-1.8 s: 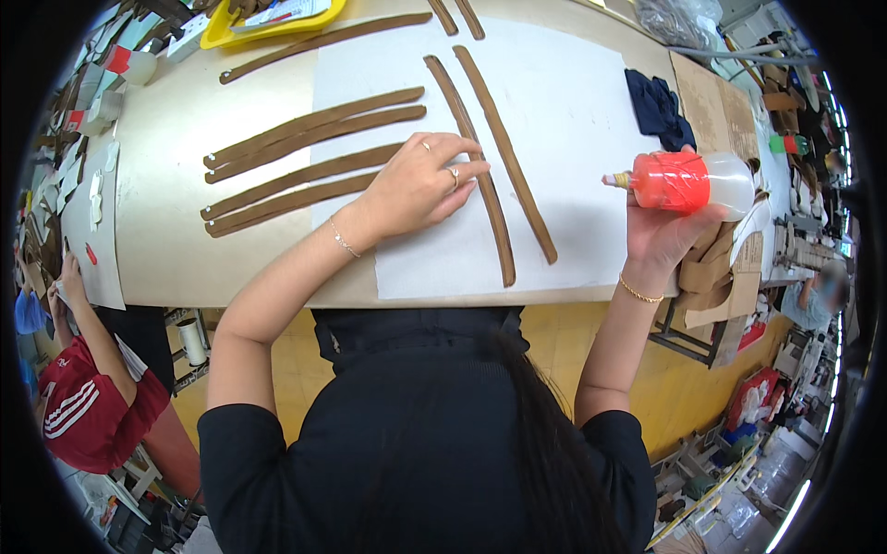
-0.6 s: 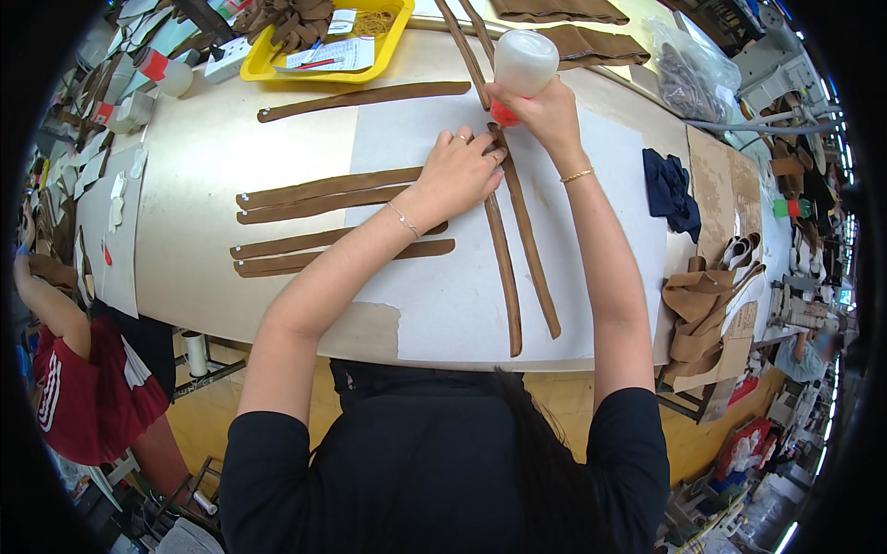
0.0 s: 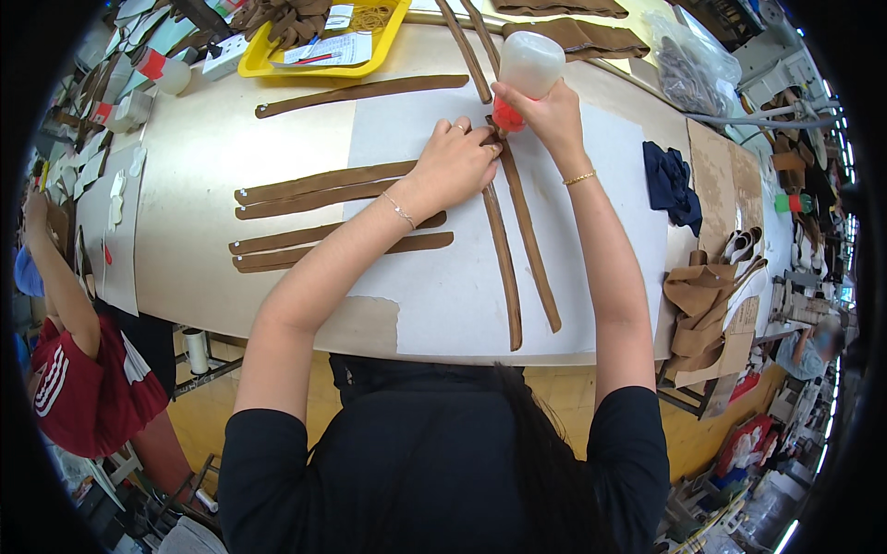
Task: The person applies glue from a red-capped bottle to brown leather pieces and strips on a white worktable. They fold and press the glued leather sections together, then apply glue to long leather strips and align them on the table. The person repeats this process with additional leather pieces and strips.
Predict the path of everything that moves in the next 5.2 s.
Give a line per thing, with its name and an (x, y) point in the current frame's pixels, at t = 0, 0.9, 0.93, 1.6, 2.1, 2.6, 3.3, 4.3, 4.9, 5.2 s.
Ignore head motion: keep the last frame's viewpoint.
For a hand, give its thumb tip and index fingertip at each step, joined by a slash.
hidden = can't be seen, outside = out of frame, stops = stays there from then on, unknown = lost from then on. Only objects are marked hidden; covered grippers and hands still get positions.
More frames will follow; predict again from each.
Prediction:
red-capped glue bottle: (527, 76) (550, 145) (552, 147) (567, 198) (585, 199) (568, 218) (574, 233) (592, 289) (658, 307) (621, 310)
left hand: (490, 164)/(494, 149) (483, 163)/(493, 144) (483, 163)/(492, 144) (480, 161)/(491, 142) (498, 213)/(515, 193) (500, 281)/(520, 265) (507, 305)/(528, 293) (506, 305)/(531, 289) (509, 252)/(524, 239) (476, 149)/(475, 131)
right hand: (492, 88)/(513, 85) (515, 161)/(534, 147) (516, 164)/(534, 150) (532, 222)/(549, 200) (554, 215)/(562, 200) (537, 241)/(551, 218) (542, 255)/(555, 234) (559, 306)/(572, 288) (681, 316)/(647, 287) (628, 319)/(621, 287)

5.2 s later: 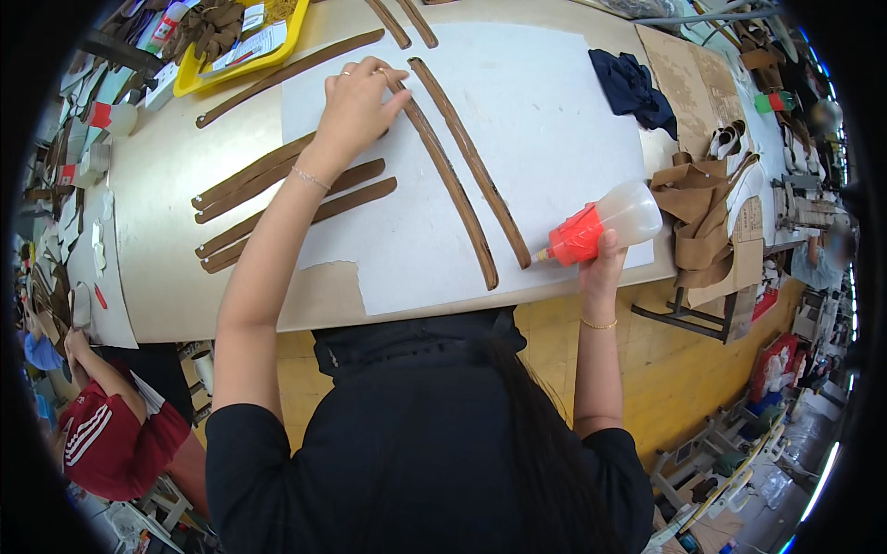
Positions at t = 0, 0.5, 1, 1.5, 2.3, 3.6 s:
red-capped glue bottle: (604, 226) (624, 218) (616, 219) (616, 220) (641, 222) (645, 216)
long brown leather strip: (474, 162) (474, 162) (474, 164) (471, 162) (517, 94) (560, 39)
left hand: (405, 94)/(401, 78) (408, 71)/(399, 59) (412, 76)/(405, 65) (412, 76)/(405, 64) (535, 8)/outside (394, 103)/(379, 78)
right hand: (613, 232)/(600, 202) (645, 225)/(608, 200) (638, 224)/(602, 202) (636, 227)/(599, 202) (665, 237)/(629, 202) (669, 228)/(636, 197)

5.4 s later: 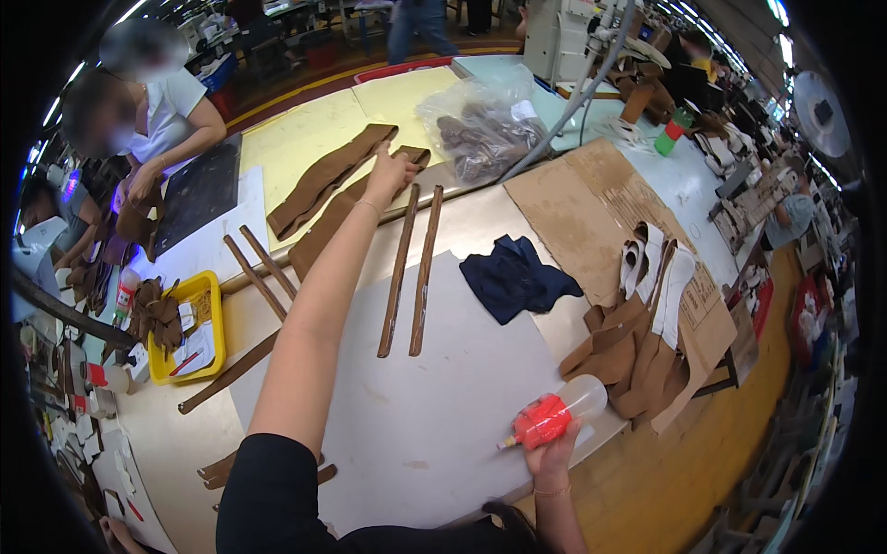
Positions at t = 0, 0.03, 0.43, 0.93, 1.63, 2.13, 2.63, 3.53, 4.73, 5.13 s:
red-capped glue bottle: (559, 411) (559, 412) (557, 407) (714, 286) (713, 272) (788, 340) (818, 457) (583, 494) outside (517, 500)
stack of white-lined brown leather pieces: (660, 339) (660, 339) (660, 339) (660, 339) (662, 325) (712, 379) (729, 513) (422, 470) (429, 511) (406, 485)
left hand: (404, 156)/(389, 144) (405, 157)/(389, 143) (509, 263)/(490, 276) (373, 412)/(366, 414) (333, 427)/(322, 444) (451, 427)/(466, 398) (659, 465)/(656, 389) (403, 484)/(424, 456) (459, 514)/(396, 524) (372, 440)/(369, 422)
right hand: (584, 420)/(542, 399) (583, 420)/(541, 400) (579, 414)/(537, 390) (739, 279)/(706, 268) (736, 259)/(706, 255) (815, 336)/(773, 296) unknown

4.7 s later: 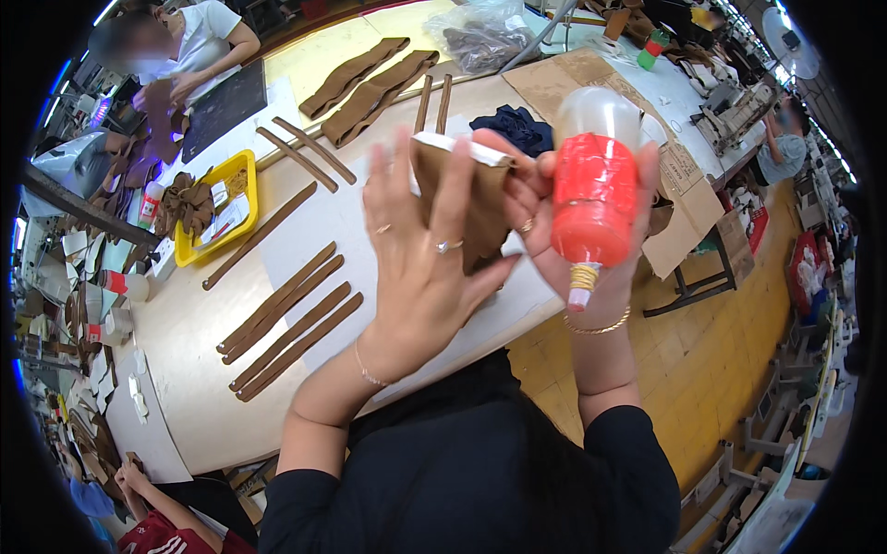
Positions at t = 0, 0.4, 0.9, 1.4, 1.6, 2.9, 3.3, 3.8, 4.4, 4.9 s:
red-capped glue bottle: (596, 183) (540, 185) (552, 155) (543, 157) stops
stack of white-lined brown leather pieces: (468, 201) (437, 260) (416, 274) (414, 272) (413, 289) (461, 309) (459, 311) (458, 309) (459, 310) (470, 281)
left hand: (492, 239)/(452, 133) (411, 195)/(410, 175) (357, 230)/(346, 232) (346, 250)/(353, 231) (349, 290)/(357, 275) (384, 288)/(379, 282) (380, 295)/(382, 283) (380, 296)/(383, 282) (387, 289)/(380, 292) (379, 306)/(386, 293)
right hand: (663, 151)/(558, 148) (575, 166)/(516, 187) (576, 158)/(544, 154) (465, 289)/(483, 242) (470, 292)/(468, 266) (519, 249)/(525, 244) (729, 488)/(713, 495) (720, 534)/(690, 529) (654, 523)/(623, 522) (574, 290)/(575, 279)

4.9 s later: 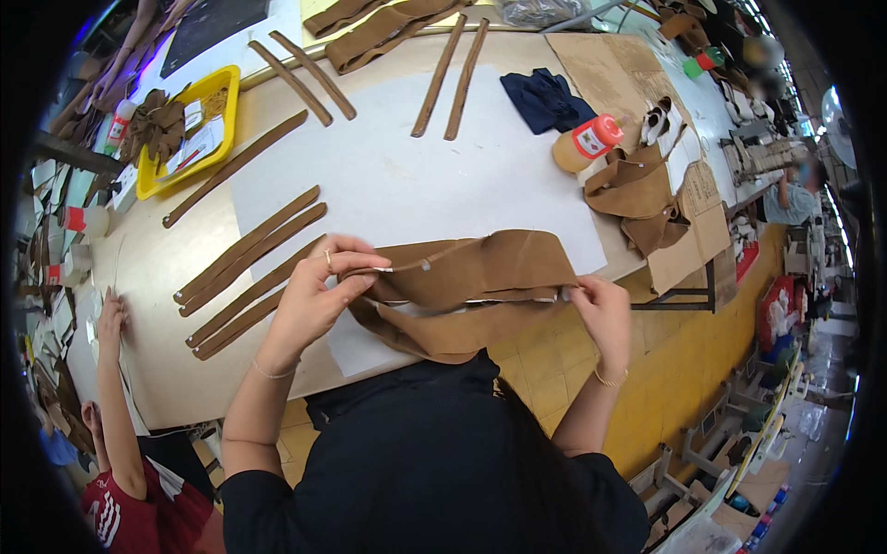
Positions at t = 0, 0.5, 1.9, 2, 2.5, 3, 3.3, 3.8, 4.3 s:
red-capped glue bottle: (586, 144) (586, 144) (592, 145) (586, 141) (585, 128) (523, 101) (520, 118) (519, 114) (518, 84)
wide brown leather piece: (478, 269) (479, 300) (368, 257) (372, 256) (367, 249) (364, 248) stops
left hand: (366, 277)/(376, 262) (283, 297)/(295, 310) (387, 283)/(363, 204) (389, 284)/(366, 205) (385, 276)/(369, 198) (396, 286)/(370, 201) stops
right hand: (578, 291)/(580, 278) (673, 228)/(668, 215) (616, 149)/(581, 120) (607, 140)/(576, 120) (638, 151)/(568, 82) (567, 115)/(522, 42) (547, 137)/(518, 49) (536, 149)/(503, 52) (549, 91)/(507, 25)

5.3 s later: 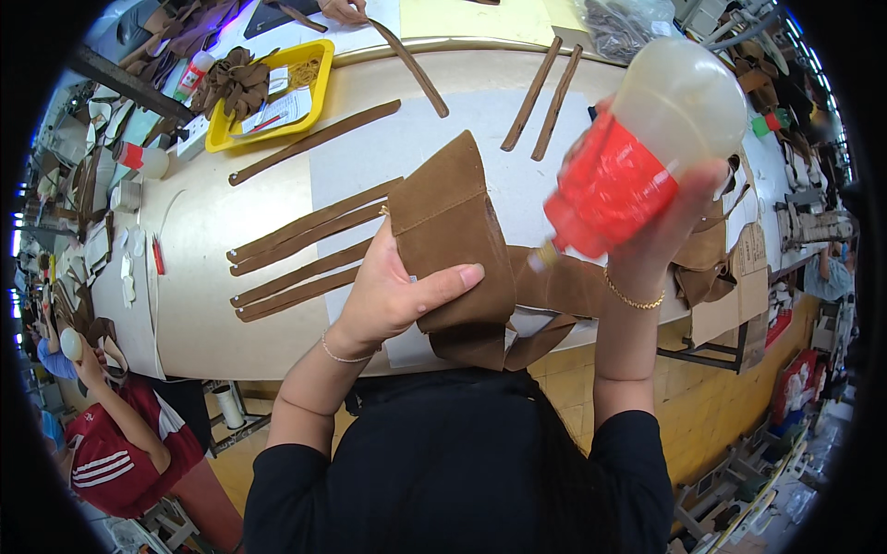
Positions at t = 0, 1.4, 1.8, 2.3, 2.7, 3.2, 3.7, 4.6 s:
red-capped glue bottle: (646, 152) (599, 93) (601, 101) (622, 92) (632, 131) (631, 192) (626, 121) (601, 71)
wide brown leather piece: (452, 244) (474, 248) (478, 247) (477, 248) (470, 243) (463, 233) (463, 244) (471, 276)
left hand: (479, 273)/(459, 200) (502, 273)/(493, 210) (503, 274)/(494, 211) (503, 274)/(493, 212) (502, 264)/(490, 206) (481, 243)/(476, 196) (489, 276)/(476, 208) (493, 338)/(504, 246)
right hand: (723, 178)/(622, 96) (669, 68)/(576, 57) (672, 72)/(580, 59) (700, 83)/(613, 36) (743, 162)/(630, 52) (711, 212)/(612, 127) (703, 107)/(600, 82) (677, 50)/(605, 7)

